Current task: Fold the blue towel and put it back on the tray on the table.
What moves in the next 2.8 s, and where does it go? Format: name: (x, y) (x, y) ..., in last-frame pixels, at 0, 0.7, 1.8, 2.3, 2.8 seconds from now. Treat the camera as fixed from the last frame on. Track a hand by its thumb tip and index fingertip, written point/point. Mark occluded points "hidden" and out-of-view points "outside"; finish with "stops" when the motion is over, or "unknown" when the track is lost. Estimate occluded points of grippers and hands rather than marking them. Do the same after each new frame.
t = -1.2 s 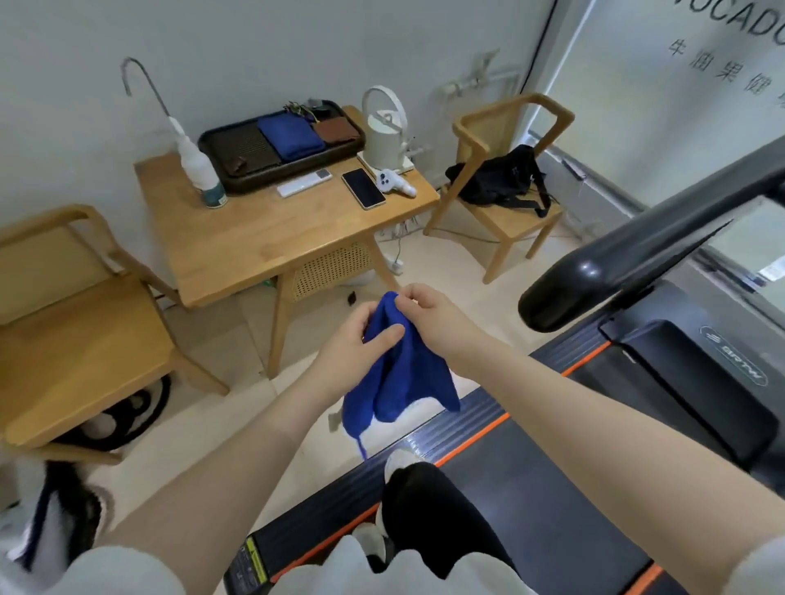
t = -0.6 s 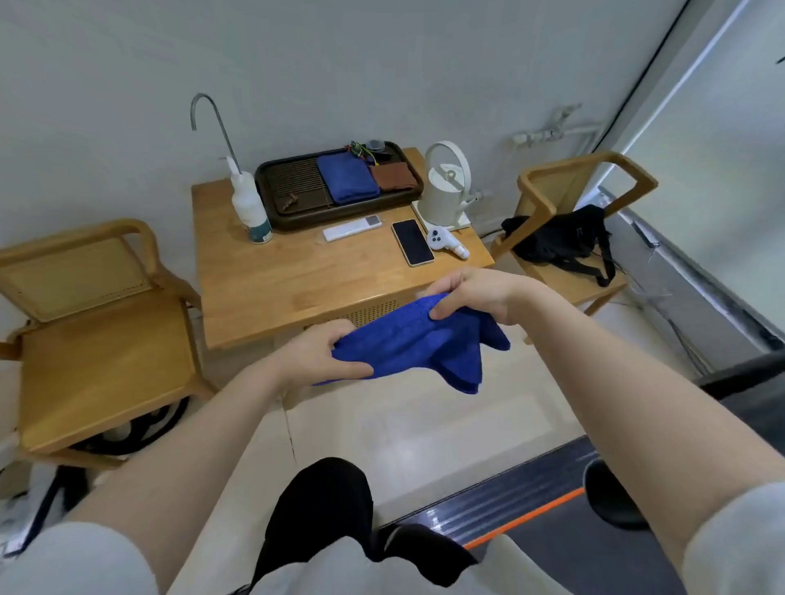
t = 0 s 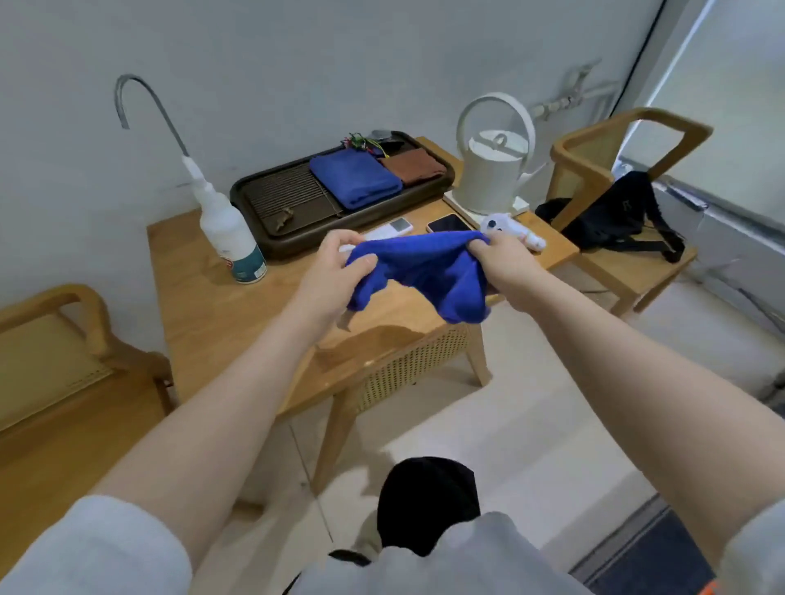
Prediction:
dark blue towel: (423, 266) (382, 257) (386, 292) (383, 304) (357, 178)
left hand: (372, 258)/(371, 246) (394, 244)/(379, 240) (371, 304)/(366, 307) (367, 308)/(350, 314) (327, 172)/(329, 175)
right hand: (471, 242)/(463, 252) (392, 216)/(383, 232) (402, 279)/(411, 280) (398, 292)/(397, 287) (374, 158)/(375, 161)

